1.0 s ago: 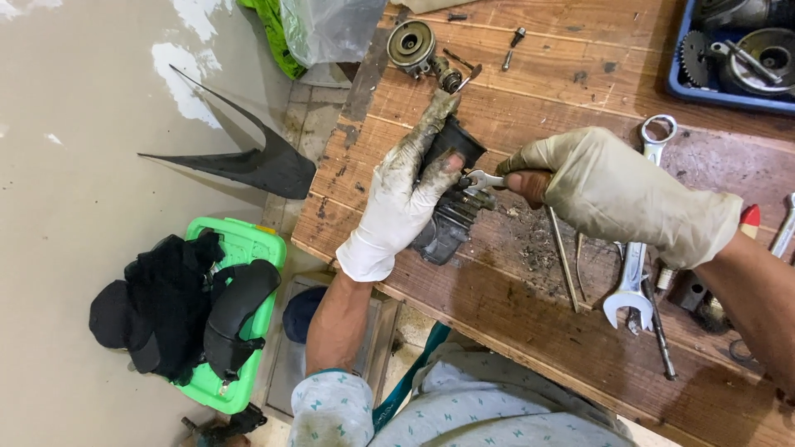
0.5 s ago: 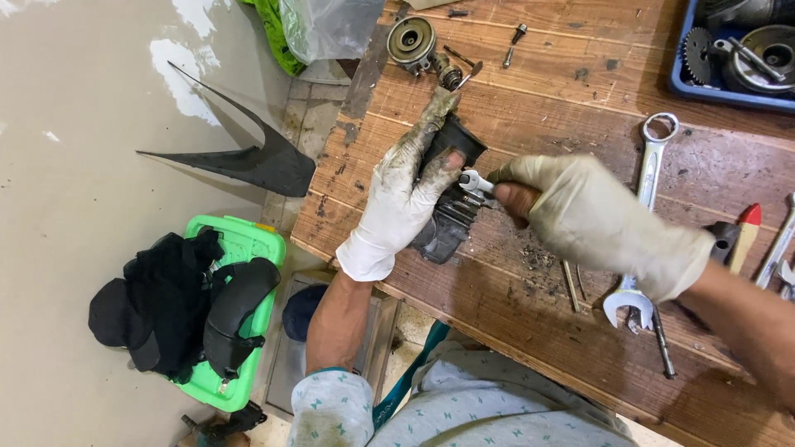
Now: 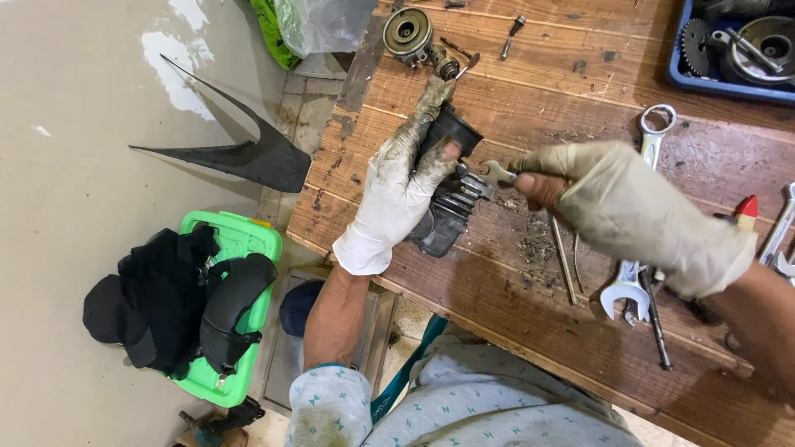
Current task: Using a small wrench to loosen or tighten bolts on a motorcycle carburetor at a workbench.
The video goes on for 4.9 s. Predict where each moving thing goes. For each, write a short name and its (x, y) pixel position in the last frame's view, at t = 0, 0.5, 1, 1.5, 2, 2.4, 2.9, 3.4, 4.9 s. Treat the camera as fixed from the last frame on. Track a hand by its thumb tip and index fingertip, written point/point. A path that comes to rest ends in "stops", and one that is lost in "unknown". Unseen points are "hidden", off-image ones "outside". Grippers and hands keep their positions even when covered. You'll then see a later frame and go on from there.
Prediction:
small open-end wrench: (506, 176) (490, 174) (484, 172) (484, 172) (484, 186) (545, 146) (557, 160) stops
left hand: (453, 149)/(444, 90) (455, 155)/(451, 96) (455, 155)/(451, 97) (455, 152)/(449, 95) (458, 152)/(454, 95) (457, 155)/(451, 97) (452, 159)/(440, 95) (450, 155)/(439, 92) (447, 189)/(423, 112)
right hand: (521, 187)/(519, 210) (504, 179)/(523, 200) (501, 176)/(507, 177) (497, 180)/(510, 196) (495, 190)/(506, 227) (550, 158)/(544, 177) (552, 168)/(559, 167) (562, 164)/(581, 170) (588, 174)/(580, 167)

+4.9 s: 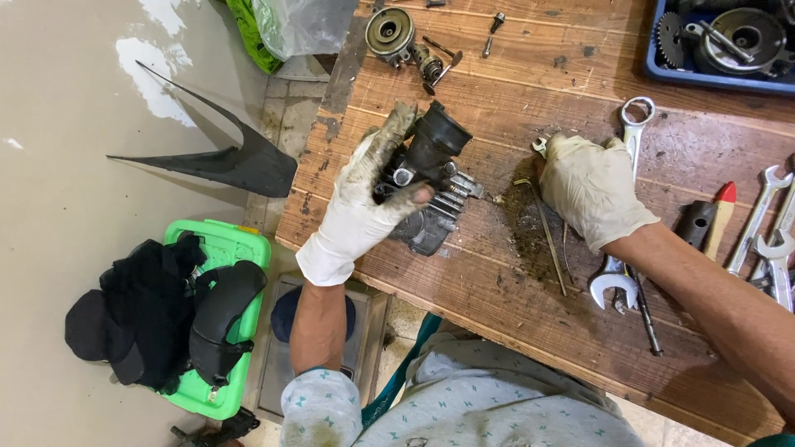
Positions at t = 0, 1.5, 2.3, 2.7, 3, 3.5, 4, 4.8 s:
small open-end wrench: (543, 149) hidden (551, 172) (551, 172) (551, 172) (551, 172) (551, 172) hidden
grey finned engine part with black intake (carburetor): (429, 180) (429, 182) (418, 186) (420, 181) (417, 185) (420, 183) (428, 170) (451, 154)
left hand: (437, 187)/(409, 110) (427, 185)/(411, 134) (385, 239)/(363, 168) (415, 263)/(351, 161) (440, 263)/(363, 186) (446, 244)/(366, 184) (441, 247)/(376, 136) (453, 219)/(413, 124)
right hand: (572, 166)/(564, 159) (440, 132)/(425, 73) (483, 194)/(478, 173) (468, 209)/(465, 167) (469, 209)/(467, 175) (468, 220)/(465, 170) (465, 190)/(465, 172) (490, 159)/(508, 184)

